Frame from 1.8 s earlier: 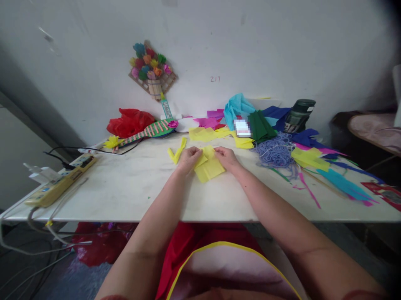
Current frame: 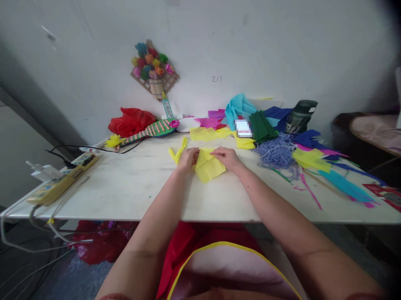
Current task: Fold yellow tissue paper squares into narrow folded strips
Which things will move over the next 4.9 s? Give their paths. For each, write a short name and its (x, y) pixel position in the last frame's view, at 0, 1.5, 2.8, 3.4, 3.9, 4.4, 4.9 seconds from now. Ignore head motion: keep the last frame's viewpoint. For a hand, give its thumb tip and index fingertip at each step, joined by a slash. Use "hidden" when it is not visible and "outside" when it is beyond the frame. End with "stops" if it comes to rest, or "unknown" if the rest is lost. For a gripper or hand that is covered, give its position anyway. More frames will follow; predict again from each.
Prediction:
left hand: (199, 149)/(198, 155) (206, 152)/(203, 156) (212, 156)/(207, 161) (207, 149)/(204, 159) (207, 151)/(201, 158) (209, 154)/(202, 162) (206, 151)/(201, 157)
right hand: (216, 155)/(210, 155) (213, 156)/(214, 153) (208, 161)/(214, 165) (209, 161)/(213, 164) (213, 156)/(215, 159) (211, 157)/(212, 160) (215, 153)/(217, 157)

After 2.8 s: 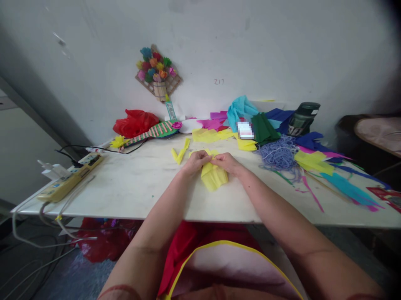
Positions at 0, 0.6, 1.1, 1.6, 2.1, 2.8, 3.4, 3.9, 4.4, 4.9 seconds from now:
yellow tissue paper square: (214, 173) (214, 172) (212, 170) (213, 171) (213, 166) (214, 166) (213, 163) stops
left hand: (214, 157)/(209, 161) (209, 150)/(206, 160) (209, 152)/(203, 159) (211, 155)/(204, 162) (208, 152)/(203, 158) (209, 153)/(207, 159) (206, 151)/(204, 156) (206, 152)/(203, 158) (206, 152)/(203, 158) (204, 154)/(201, 157)
right hand: (210, 162)/(216, 166) (211, 162)/(215, 165) (215, 157)/(217, 161) (213, 158)/(214, 161) (217, 154)/(218, 158) (216, 155)/(218, 158) (215, 155)/(214, 156) (214, 156)/(211, 154) (216, 156)/(211, 151) (217, 158)/(211, 153)

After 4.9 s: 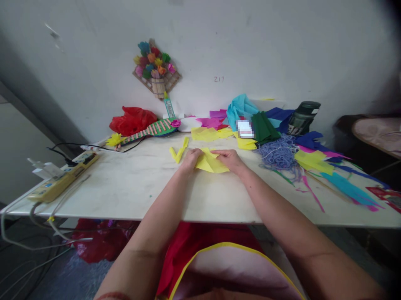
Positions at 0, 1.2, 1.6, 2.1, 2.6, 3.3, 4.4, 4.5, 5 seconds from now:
left hand: (203, 152)/(200, 156) (208, 151)/(203, 159) (209, 151)/(204, 159) (208, 148)/(209, 157) (210, 154)/(208, 160) (209, 153)/(211, 150) unknown
right hand: (217, 157)/(211, 152) (217, 153)/(211, 155) (217, 150)/(214, 155) (217, 151)/(219, 157) (216, 152)/(219, 157) (215, 153)/(218, 158) (219, 148)/(218, 155) (218, 150)/(218, 155) (218, 151)/(218, 156)

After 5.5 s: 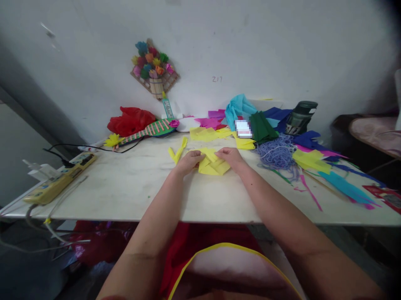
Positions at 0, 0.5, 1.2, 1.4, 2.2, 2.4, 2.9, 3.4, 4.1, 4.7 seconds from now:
yellow tissue paper square: (212, 164) (215, 167) (214, 167) (214, 167) (211, 167) (210, 164) (211, 165) (205, 149) (207, 160) (210, 161)
left hand: (208, 156)/(204, 159) (210, 159)/(208, 161) (208, 159)/(204, 163) (208, 158)/(202, 162) (211, 156)/(205, 160) (207, 152)/(204, 156) (209, 154)/(205, 158) (196, 144)/(194, 150) (204, 151)/(201, 155) (205, 154)/(201, 156)

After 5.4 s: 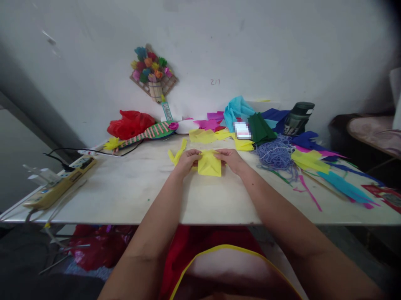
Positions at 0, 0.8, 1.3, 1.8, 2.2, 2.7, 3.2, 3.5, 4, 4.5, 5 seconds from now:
right hand: (214, 156)/(211, 153) (215, 156)/(211, 152) (217, 156)/(212, 153) (220, 154)/(215, 155) (220, 157)/(215, 153) (217, 155)/(215, 153) (216, 157)/(212, 154) (217, 157)/(212, 154) (217, 153)/(218, 154) (214, 155)/(211, 152) (213, 156)/(215, 160)

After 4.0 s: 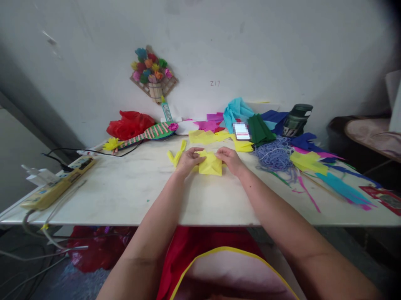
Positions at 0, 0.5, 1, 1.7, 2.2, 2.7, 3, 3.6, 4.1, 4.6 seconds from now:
left hand: (206, 158)/(203, 151) (207, 159)/(204, 159) (207, 160)/(203, 161) (204, 155)/(201, 159) (206, 157)/(203, 161) (208, 160)/(204, 164) (208, 161)/(203, 164) (208, 160)/(203, 162) (208, 158)/(204, 161) (202, 150)/(205, 154)
right hand: (217, 154)/(217, 155) (214, 156)/(211, 153) (212, 157)/(215, 161) (215, 156)/(211, 154) (215, 155)/(211, 152) (215, 158)/(212, 156) (216, 157)/(214, 158) (212, 157)/(214, 160) (211, 160)/(212, 163) (212, 156)/(213, 160)

